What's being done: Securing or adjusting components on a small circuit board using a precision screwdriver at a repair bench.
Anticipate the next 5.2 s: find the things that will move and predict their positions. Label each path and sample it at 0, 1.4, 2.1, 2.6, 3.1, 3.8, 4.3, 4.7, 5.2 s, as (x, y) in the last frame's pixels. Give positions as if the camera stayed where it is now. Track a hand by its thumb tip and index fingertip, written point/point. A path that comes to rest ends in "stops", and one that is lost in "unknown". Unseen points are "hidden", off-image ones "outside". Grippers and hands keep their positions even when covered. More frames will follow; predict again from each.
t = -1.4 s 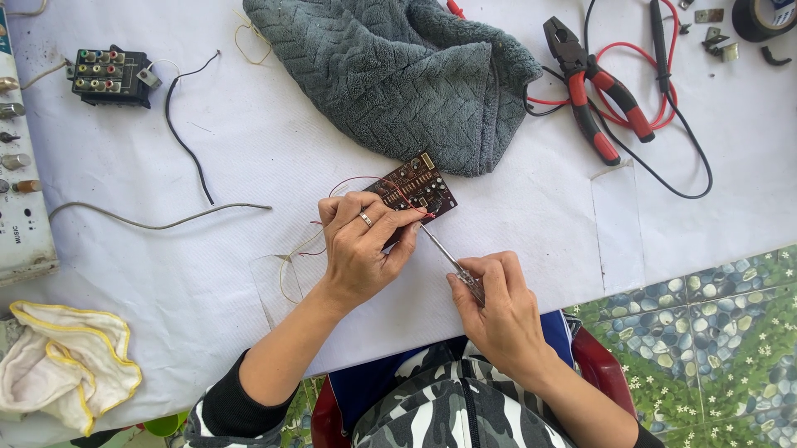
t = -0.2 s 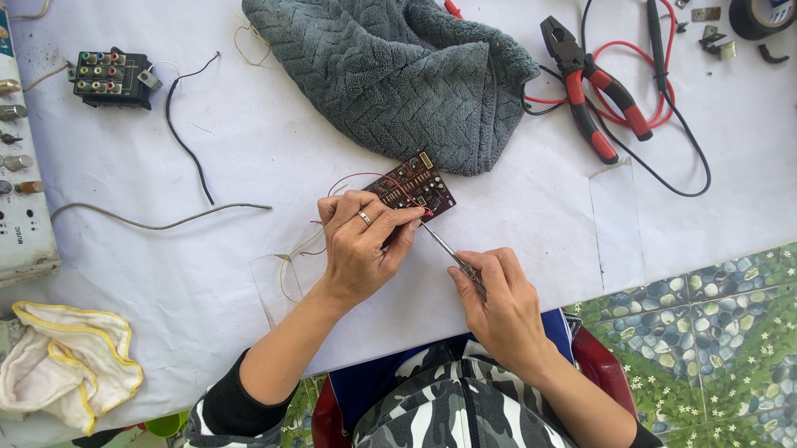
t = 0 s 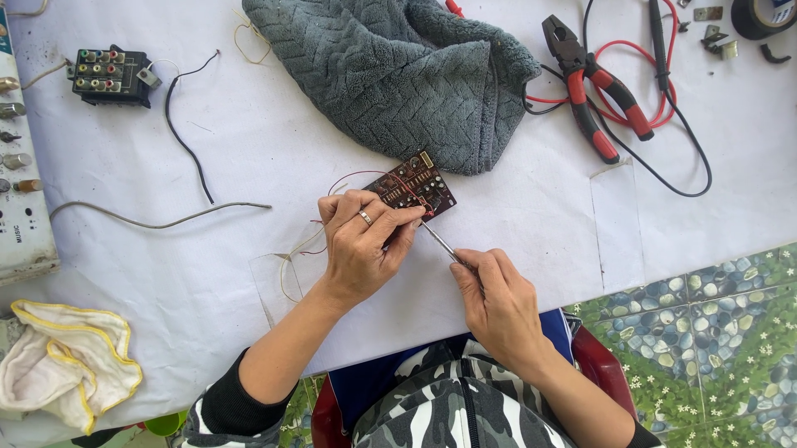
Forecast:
small brown circuit board with wires: (408, 197) (404, 213) (403, 216) (398, 206) (398, 194) stops
clear-handled screwdriver: (457, 261) (452, 266) (448, 250) (447, 237) (451, 235) (449, 237) (447, 240) (447, 243) (443, 231)
left hand: (416, 211)/(422, 211) (412, 227)/(415, 224) (408, 226)/(412, 223) (405, 216)/(408, 213) (404, 203)/(411, 197) (407, 202)/(411, 197) (407, 204)/(413, 196) (404, 207)/(412, 202) (402, 205)/(410, 202)
right hand: (458, 270)/(460, 254) (454, 285)/(453, 255) (459, 268)/(453, 251) (465, 256)/(448, 237) (465, 251)/(461, 232) (458, 256)/(453, 233) (454, 257)/(459, 240) (456, 257)/(453, 236) (452, 245)/(445, 225)

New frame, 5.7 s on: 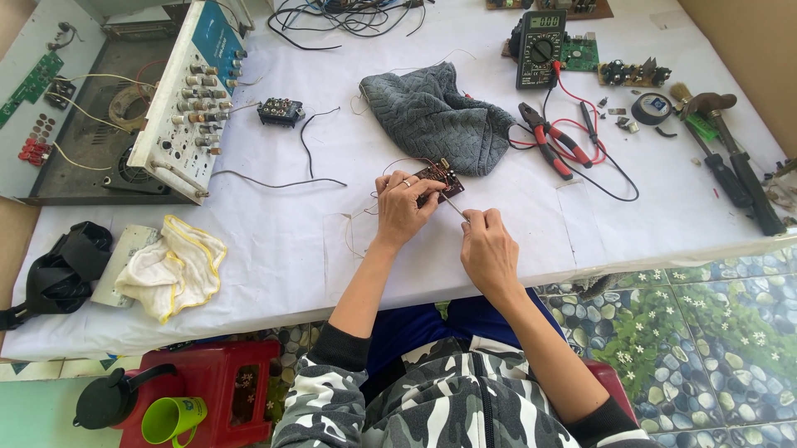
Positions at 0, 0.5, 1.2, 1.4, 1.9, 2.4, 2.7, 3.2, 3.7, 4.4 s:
left hand: (434, 192)/(441, 188) (435, 193)/(441, 188) (436, 196)/(439, 186) (434, 195)/(439, 188) (435, 194)/(440, 189) (433, 201)/(440, 189) (424, 206)/(430, 188) (433, 195)/(434, 189) stops

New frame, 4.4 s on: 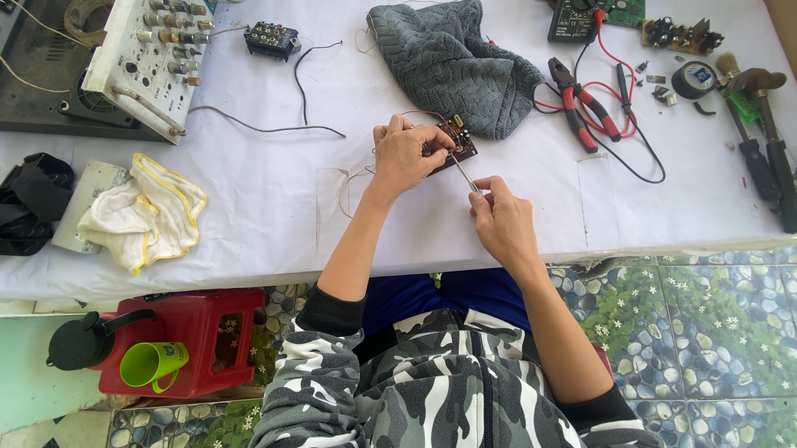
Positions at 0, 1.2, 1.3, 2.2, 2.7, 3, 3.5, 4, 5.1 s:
small brown circuit board with wires: (443, 146) (443, 145) (443, 145) (442, 146) (441, 146) (442, 146) (441, 145) (442, 147) (434, 164)
clear-handled screwdriver: (472, 185) (471, 186) (470, 186) (472, 186) (470, 184) (470, 186) (469, 186) (472, 184) (528, 176)
left hand: (445, 157)/(449, 150) (443, 154)/(452, 150) (443, 154)/(453, 151) (442, 155)/(451, 150) (441, 155)/(451, 149) (442, 154)/(450, 150) (442, 154)/(449, 149) (442, 156)/(448, 151) (425, 160)/(428, 159)
right hand: (474, 194)/(473, 188) (479, 188)/(474, 187) (466, 197)/(474, 184) (478, 195)/(479, 185) (476, 191)/(470, 187) (474, 200)/(480, 185) (466, 197)/(476, 185) (480, 188)/(476, 182) (454, 171)/(458, 145)

